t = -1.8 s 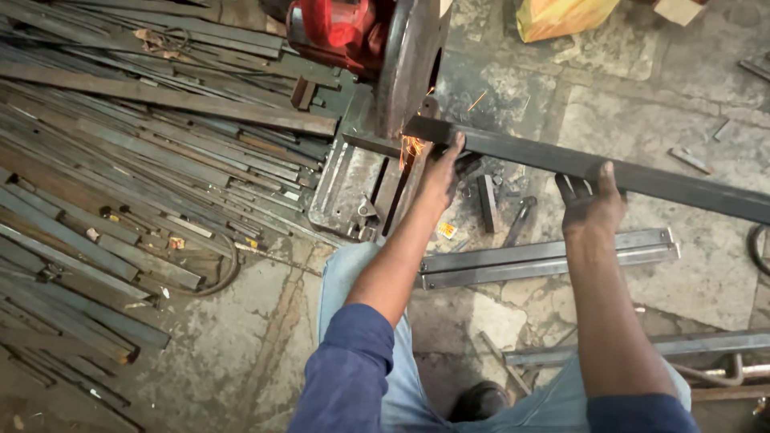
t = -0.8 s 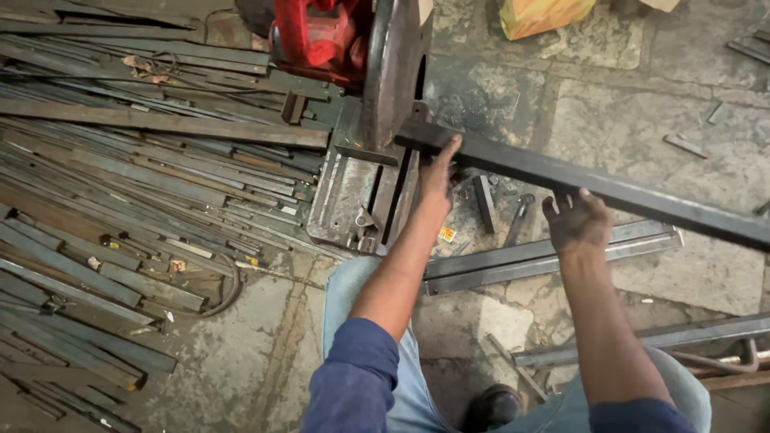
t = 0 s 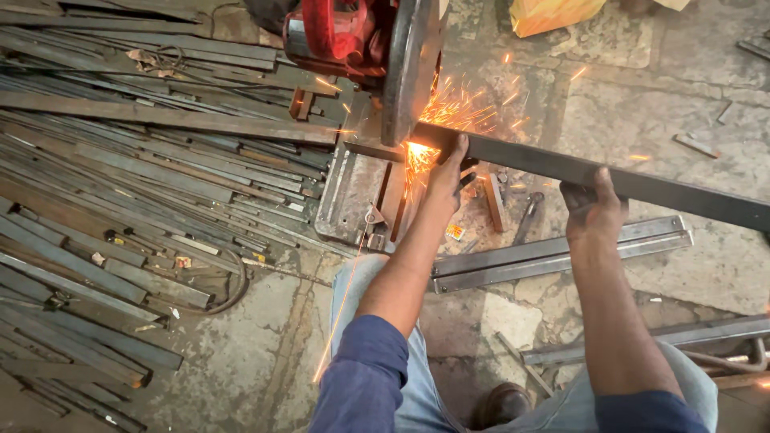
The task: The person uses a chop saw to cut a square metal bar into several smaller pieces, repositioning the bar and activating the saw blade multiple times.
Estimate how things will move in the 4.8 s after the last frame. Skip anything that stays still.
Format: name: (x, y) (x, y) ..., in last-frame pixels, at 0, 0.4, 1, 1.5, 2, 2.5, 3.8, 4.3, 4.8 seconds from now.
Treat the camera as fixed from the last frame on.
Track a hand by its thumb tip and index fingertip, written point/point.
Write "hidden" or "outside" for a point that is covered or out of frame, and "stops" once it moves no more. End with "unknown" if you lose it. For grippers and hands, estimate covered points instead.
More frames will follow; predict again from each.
square steel tube: (602, 178) (601, 175) (597, 187) (596, 182) (597, 184) (574, 219) (601, 179) (604, 178) (610, 180)
left hand: (465, 141)/(468, 144) (460, 139)/(466, 145) (462, 137)/(458, 138) (461, 139)/(461, 144) (467, 150)/(454, 141) (587, 244)/(584, 193) (457, 150)/(451, 141) (455, 147)/(455, 141) (452, 145)/(452, 139)
right hand: (602, 174)/(606, 168) (602, 172)/(611, 169) (592, 183)/(596, 177) (597, 176)/(606, 174) (612, 177)/(600, 172) (611, 194)/(577, 186) (596, 170)/(603, 169) (596, 171)/(612, 173) (592, 169)/(606, 172)

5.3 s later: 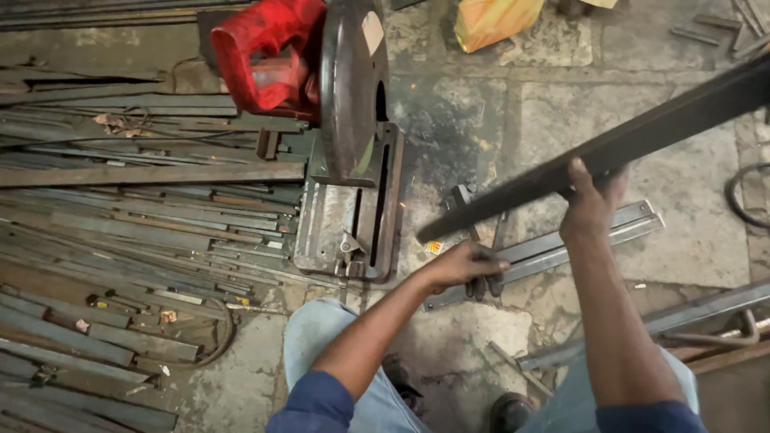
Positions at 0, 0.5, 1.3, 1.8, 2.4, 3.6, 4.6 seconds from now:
square steel tube: (596, 159) (445, 271) (412, 299) (531, 260) (548, 297) (634, 280) (634, 280)
left hand: (495, 254)/(493, 264) (454, 222)/(430, 207) (400, 210)/(403, 215) (494, 281)/(482, 243) (479, 330)/(503, 297) (544, 339)/(553, 293) (541, 282)/(539, 260)
right hand: (571, 169)/(609, 151) (442, 300)/(461, 278) (403, 307)/(421, 270) (511, 262)/(523, 252) (531, 300)/(543, 303) outside outside

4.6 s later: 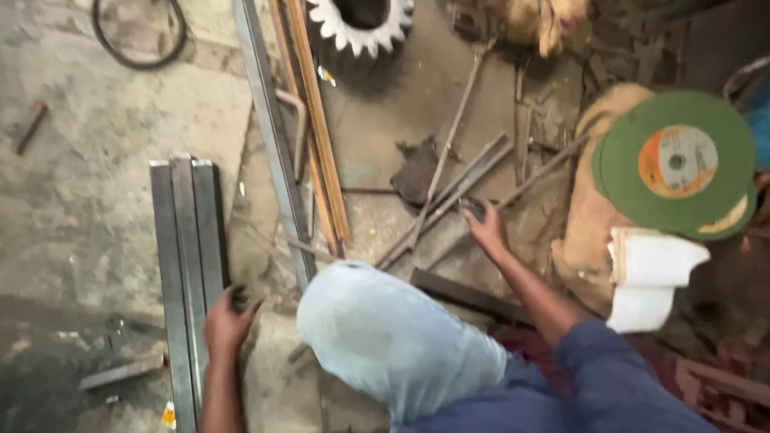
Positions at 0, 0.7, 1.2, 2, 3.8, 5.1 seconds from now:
left hand: (263, 301)/(242, 292) (292, 278)/(246, 259) (202, 121)/(169, 107) outside outside outside
right hand: (460, 211)/(469, 200) (408, 49)/(442, 32) (396, 88)/(419, 90) (374, 98)/(400, 85) (412, 79)/(429, 90) (503, 155)/(529, 138)

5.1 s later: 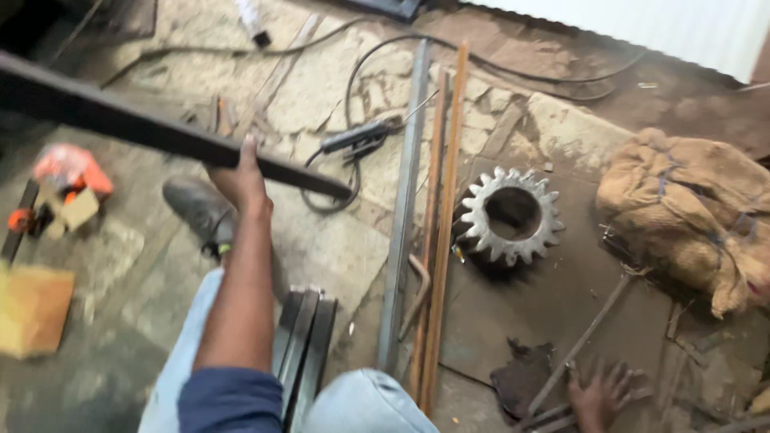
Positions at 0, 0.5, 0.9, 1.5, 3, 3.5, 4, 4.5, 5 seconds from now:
square steel tube: (162, 135) (200, 272) outside outside outside outside outside outside outside
left hand: (251, 138)/(218, 136) (166, 272)/(168, 279) outside outside outside outside outside outside outside
right hand: (576, 352)/(615, 341) (506, 361)/(525, 336) (426, 323)/(420, 290) outside outside outside outside outside outside

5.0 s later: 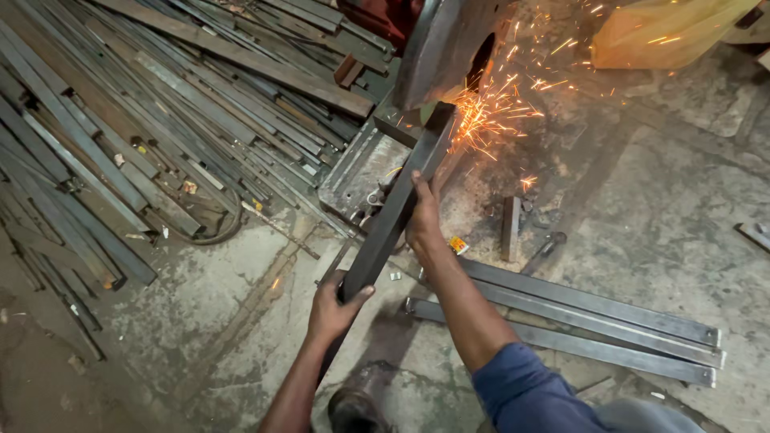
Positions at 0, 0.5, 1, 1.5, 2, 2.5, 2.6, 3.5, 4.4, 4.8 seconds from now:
right hand: (412, 175)/(418, 172) (394, 176)/(406, 172) (398, 179)/(414, 174) (418, 181)/(411, 178) (398, 185)/(422, 173) (399, 180)/(426, 170) (400, 176)/(418, 169) (396, 179)/(424, 171) (402, 172)/(426, 161) (413, 175)/(429, 170)

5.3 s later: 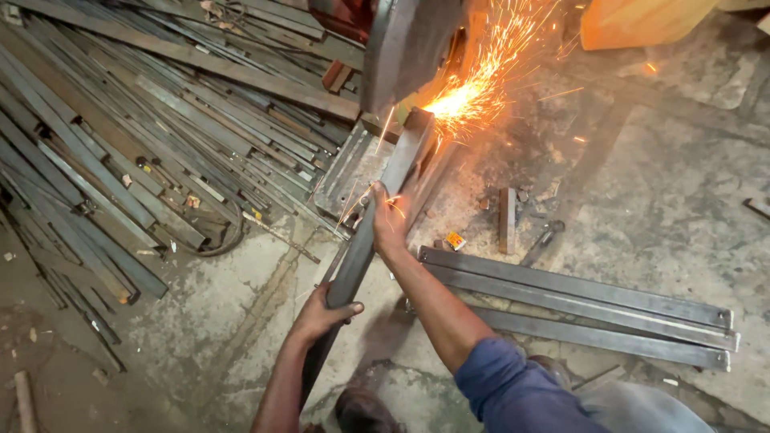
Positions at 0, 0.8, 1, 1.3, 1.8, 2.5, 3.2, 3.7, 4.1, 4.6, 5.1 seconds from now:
square steel tube: (365, 243) (483, 135) (652, 84) (670, 125) (664, 140) (649, 128) (680, 144) (658, 168) (662, 146) (659, 141) (668, 140)
left hand: (360, 309)/(345, 289) (501, 117)/(448, 71) (500, 30)/outside (561, 82)/(556, 79) (532, 99)/(533, 102) (518, 96)/(520, 96) (512, 93)/(510, 99) (507, 104)/(505, 103) (522, 103)/(516, 99) (524, 95)/(522, 98) (523, 92)/(515, 88)
right hand: (375, 186)/(416, 167) outside (583, 18)/outside (637, 149)/(633, 72) (643, 161)/(645, 115) (623, 152)/(624, 101) (621, 151)/(624, 100) (627, 190)/(618, 129) (639, 168)/(638, 120) (633, 163)/(640, 117) (634, 159)/(641, 113)

